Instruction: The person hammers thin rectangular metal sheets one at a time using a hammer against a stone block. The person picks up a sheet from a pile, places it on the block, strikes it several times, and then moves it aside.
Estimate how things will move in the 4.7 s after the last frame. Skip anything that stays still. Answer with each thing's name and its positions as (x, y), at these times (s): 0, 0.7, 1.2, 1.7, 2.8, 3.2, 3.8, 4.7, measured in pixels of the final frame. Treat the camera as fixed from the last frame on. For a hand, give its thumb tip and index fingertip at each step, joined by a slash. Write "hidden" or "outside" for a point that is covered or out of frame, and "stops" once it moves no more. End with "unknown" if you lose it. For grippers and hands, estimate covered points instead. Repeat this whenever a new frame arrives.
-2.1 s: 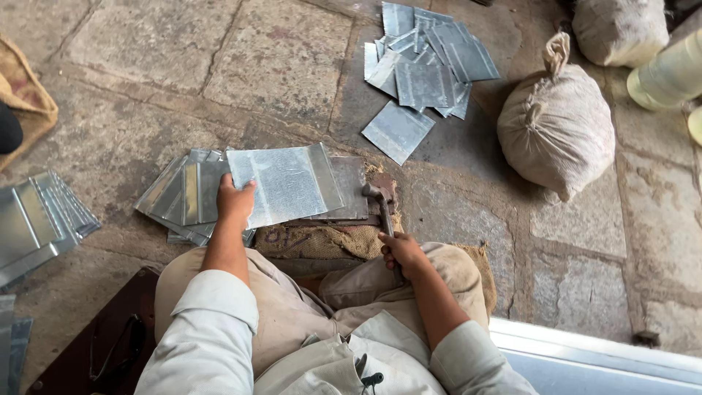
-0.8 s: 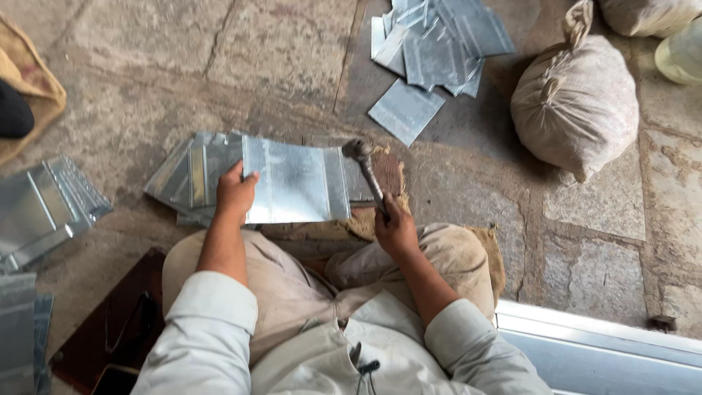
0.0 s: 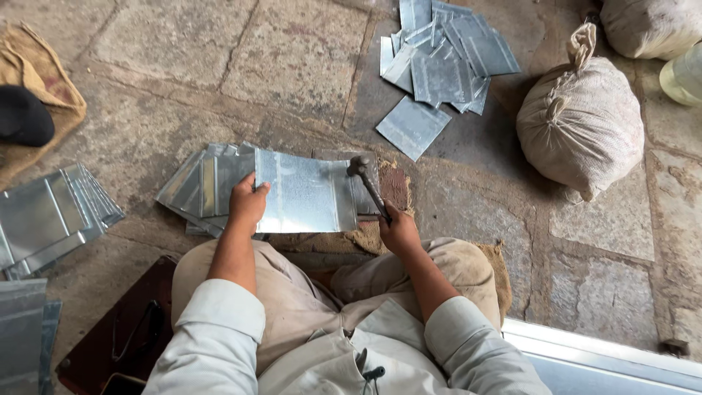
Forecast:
steel hammer: (372, 192) (397, 203) (397, 202) (396, 204) (415, 198) (445, 155) (439, 160) (369, 218)
rectangular galvanized metal sheet: (305, 193) (323, 179) (328, 182) (328, 183) (316, 175) (317, 179) (315, 175) (314, 173)
left hand: (267, 186)/(264, 175) (289, 195)/(304, 188) (292, 213)/(304, 200) (305, 208)/(297, 215) (289, 173)/(268, 178) stops
right hand: (380, 219)/(386, 202) (394, 212)/(394, 217) (391, 213)/(392, 216) (389, 209)/(390, 214) (403, 208)/(404, 202) (429, 196)/(435, 182) (421, 209)/(419, 202) (379, 240)/(381, 237)

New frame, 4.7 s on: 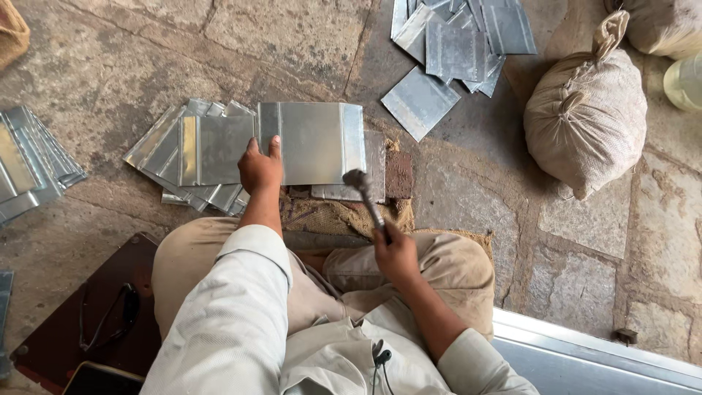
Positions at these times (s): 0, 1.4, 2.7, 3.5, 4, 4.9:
steel hammer: (371, 205) (384, 185) (387, 190) (424, 158) (375, 200) (453, 149)
rectangular galvanized metal sheet: (311, 144) (316, 147) (316, 152) (314, 159) (316, 159) (314, 166)
left hand: (277, 139)/(258, 141) (279, 141)/(259, 144) (282, 139)/(255, 146) (286, 145)/(256, 146) (288, 144)/(257, 144) (291, 149)/(256, 151)
right hand: (379, 230)/(380, 227) (392, 211)/(390, 212) (397, 215)/(395, 213) (428, 202)/(422, 205) (380, 225)/(381, 224) (448, 199)/(440, 199)

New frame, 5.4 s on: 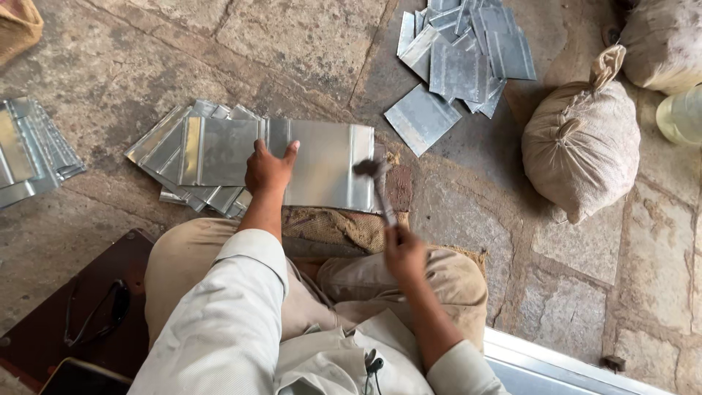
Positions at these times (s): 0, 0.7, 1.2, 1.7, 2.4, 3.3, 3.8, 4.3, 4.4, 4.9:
steel hammer: (384, 200) (378, 186) (557, 259) (515, 148) (549, 163) (518, 229) (613, 196) (421, 146) (503, 134) (398, 161)
rectangular galvanized metal sheet: (320, 163) (320, 168) (318, 172) (321, 175) (319, 173) (319, 176) stops
right hand: (396, 223)/(392, 227) (389, 203)/(386, 210) (513, 252)/(488, 218) (508, 197)/(500, 177) (524, 203)/(511, 186) (469, 220)/(456, 205) (541, 219)/(536, 198) (421, 185)/(417, 177) (481, 188)/(473, 168) (400, 185)/(393, 191)

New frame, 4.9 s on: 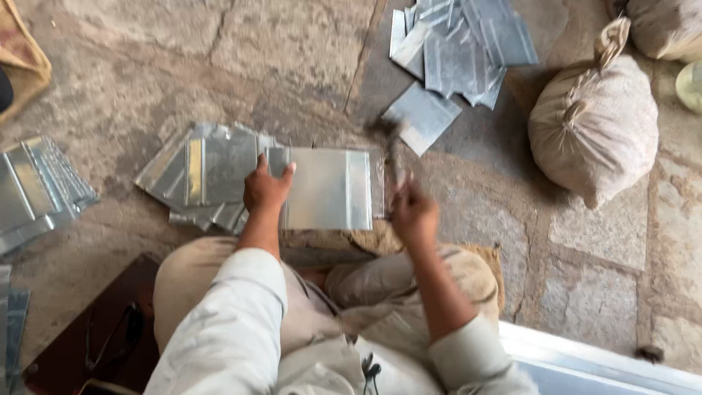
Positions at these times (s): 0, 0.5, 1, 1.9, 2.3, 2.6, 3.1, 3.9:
steel hammer: (396, 165) (394, 189) (538, 199) (379, 176) (502, 148) (385, 157) (370, 171) (433, 145)
right hand: (400, 188)/(394, 194) (397, 203)/(391, 209) (480, 212)/(472, 189) (386, 194)/(389, 190) (464, 181)/(453, 161) (392, 184)/(395, 182) (379, 185)/(379, 182) (424, 180)/(418, 169)

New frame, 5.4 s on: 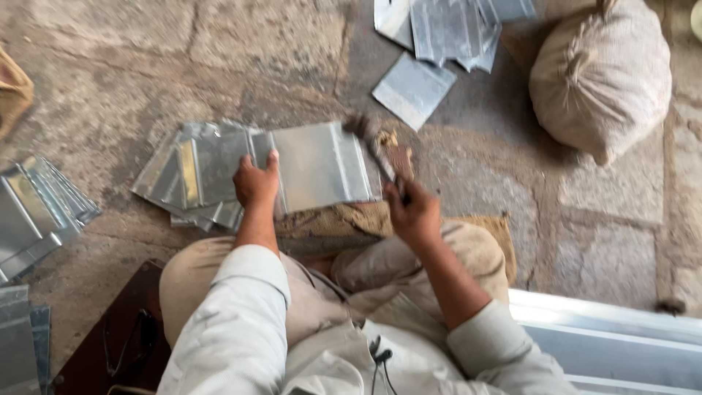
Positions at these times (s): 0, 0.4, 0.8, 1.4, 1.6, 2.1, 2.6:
steel hammer: (381, 159) (367, 196) (407, 178) (369, 207) (375, 200) (410, 205) (408, 199)
rectangular galvanized metal sheet: (311, 168) (309, 169) (307, 167) (302, 165) (301, 163) (294, 167) (308, 146)
left hand: (276, 154)/(251, 160) (274, 155)/(250, 163) (270, 154)/(245, 161) (266, 153)/(242, 160) (264, 154)/(242, 162) (251, 158)/(245, 158) (264, 152)/(263, 147)
right hand: (389, 191)/(395, 179) (378, 206)/(382, 197) (398, 201)/(398, 198) (380, 226)/(385, 219) (382, 226)/(387, 216) (402, 214)/(402, 220) (399, 208)/(401, 213)

